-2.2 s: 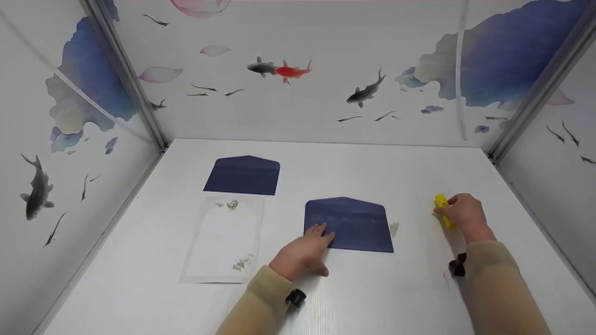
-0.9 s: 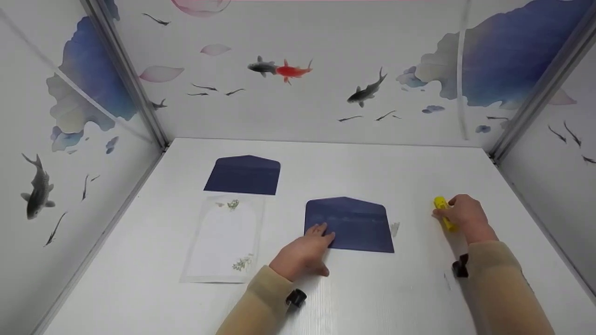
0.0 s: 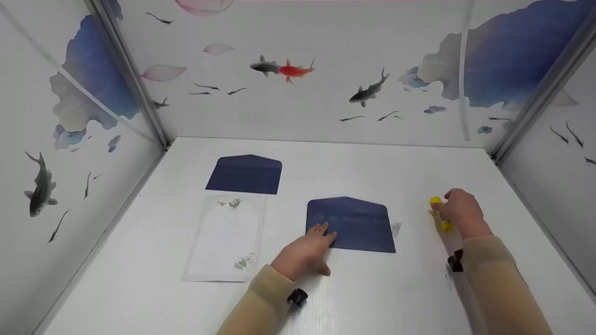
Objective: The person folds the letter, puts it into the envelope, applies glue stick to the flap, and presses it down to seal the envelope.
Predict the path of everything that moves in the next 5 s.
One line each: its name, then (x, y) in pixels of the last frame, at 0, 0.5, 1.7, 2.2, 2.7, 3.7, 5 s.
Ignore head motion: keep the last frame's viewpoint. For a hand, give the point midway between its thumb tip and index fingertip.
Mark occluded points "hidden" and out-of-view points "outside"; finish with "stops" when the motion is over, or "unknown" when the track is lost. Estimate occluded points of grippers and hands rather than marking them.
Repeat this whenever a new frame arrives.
right hand: (443, 205) (440, 208) (423, 189) (383, 193) (372, 197) (372, 210) (358, 232)

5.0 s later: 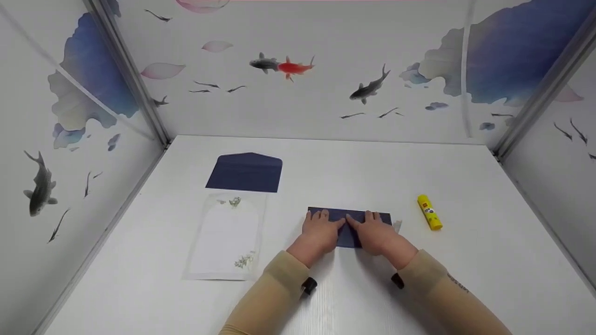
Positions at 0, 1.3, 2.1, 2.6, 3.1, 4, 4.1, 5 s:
left hand: (344, 227) (345, 230) (335, 228) (343, 228) (347, 230) (329, 225) (329, 225) (319, 220)
right hand: (359, 230) (387, 230) (386, 225) (372, 232) (368, 233) (386, 230) stops

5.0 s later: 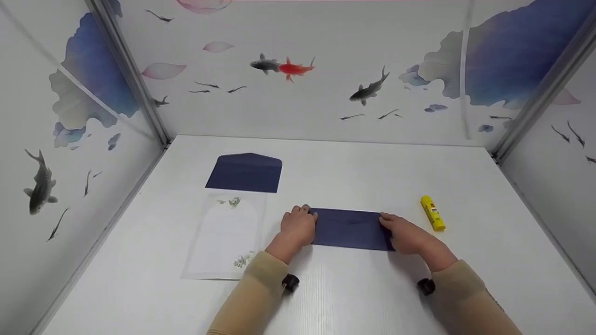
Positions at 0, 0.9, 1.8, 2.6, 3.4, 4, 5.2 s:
dark blue envelope: (350, 229) (348, 225) (352, 192) (351, 187) (355, 190) stops
left hand: (319, 221) (344, 247) (348, 207) (349, 202) (295, 186) (207, 207) (208, 215)
right hand: (388, 228) (369, 248) (366, 207) (368, 200) (336, 195) (290, 211) (273, 214)

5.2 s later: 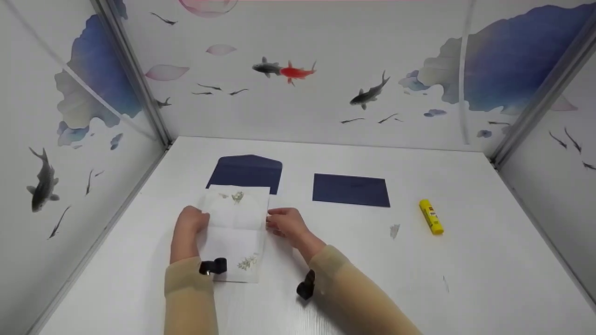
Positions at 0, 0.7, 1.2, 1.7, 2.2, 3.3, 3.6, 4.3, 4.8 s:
white floral letter paper: (234, 230) (276, 212) (325, 213) (333, 213) (336, 229) (330, 240) (325, 238) (341, 260) (336, 217)
left hand: (208, 215) (251, 201) (302, 209) (309, 207) (309, 212) (316, 208) (312, 203) (336, 235) (321, 207)
right hand: (273, 215) (306, 209) (357, 212) (369, 214) (368, 215) (358, 224) (360, 225) (359, 220) (352, 218)

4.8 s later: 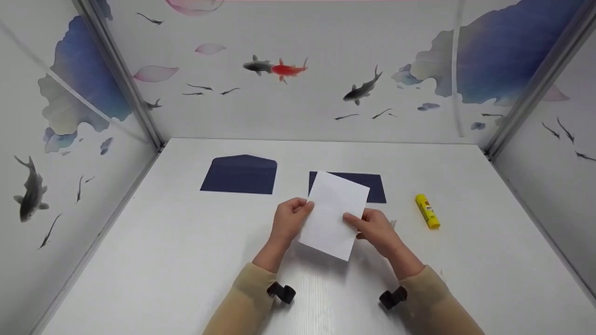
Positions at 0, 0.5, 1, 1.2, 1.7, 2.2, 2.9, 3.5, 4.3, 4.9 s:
white floral letter paper: (332, 215) (339, 212) (338, 220) (339, 222) (333, 225) (344, 249) (327, 230) (330, 222) (355, 227) (345, 220)
left hand: (317, 206) (321, 210) (320, 209) (319, 210) (320, 205) (337, 215) (319, 207) (315, 202) (344, 237) (337, 225)
right hand: (349, 215) (359, 210) (360, 209) (362, 214) (363, 219) (343, 228) (348, 225) (338, 228) (367, 204) (361, 209)

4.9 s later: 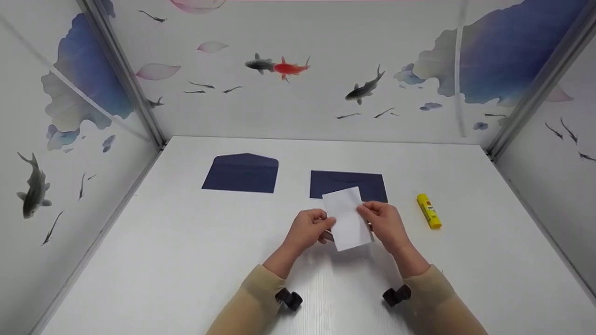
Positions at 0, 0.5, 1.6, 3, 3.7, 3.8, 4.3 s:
dark blue envelope: (241, 173) (241, 173) (243, 177) (321, 241) (333, 242) stops
left hand: (338, 224) (338, 227) (257, 187) (330, 258) (338, 254) (335, 252) (324, 245)

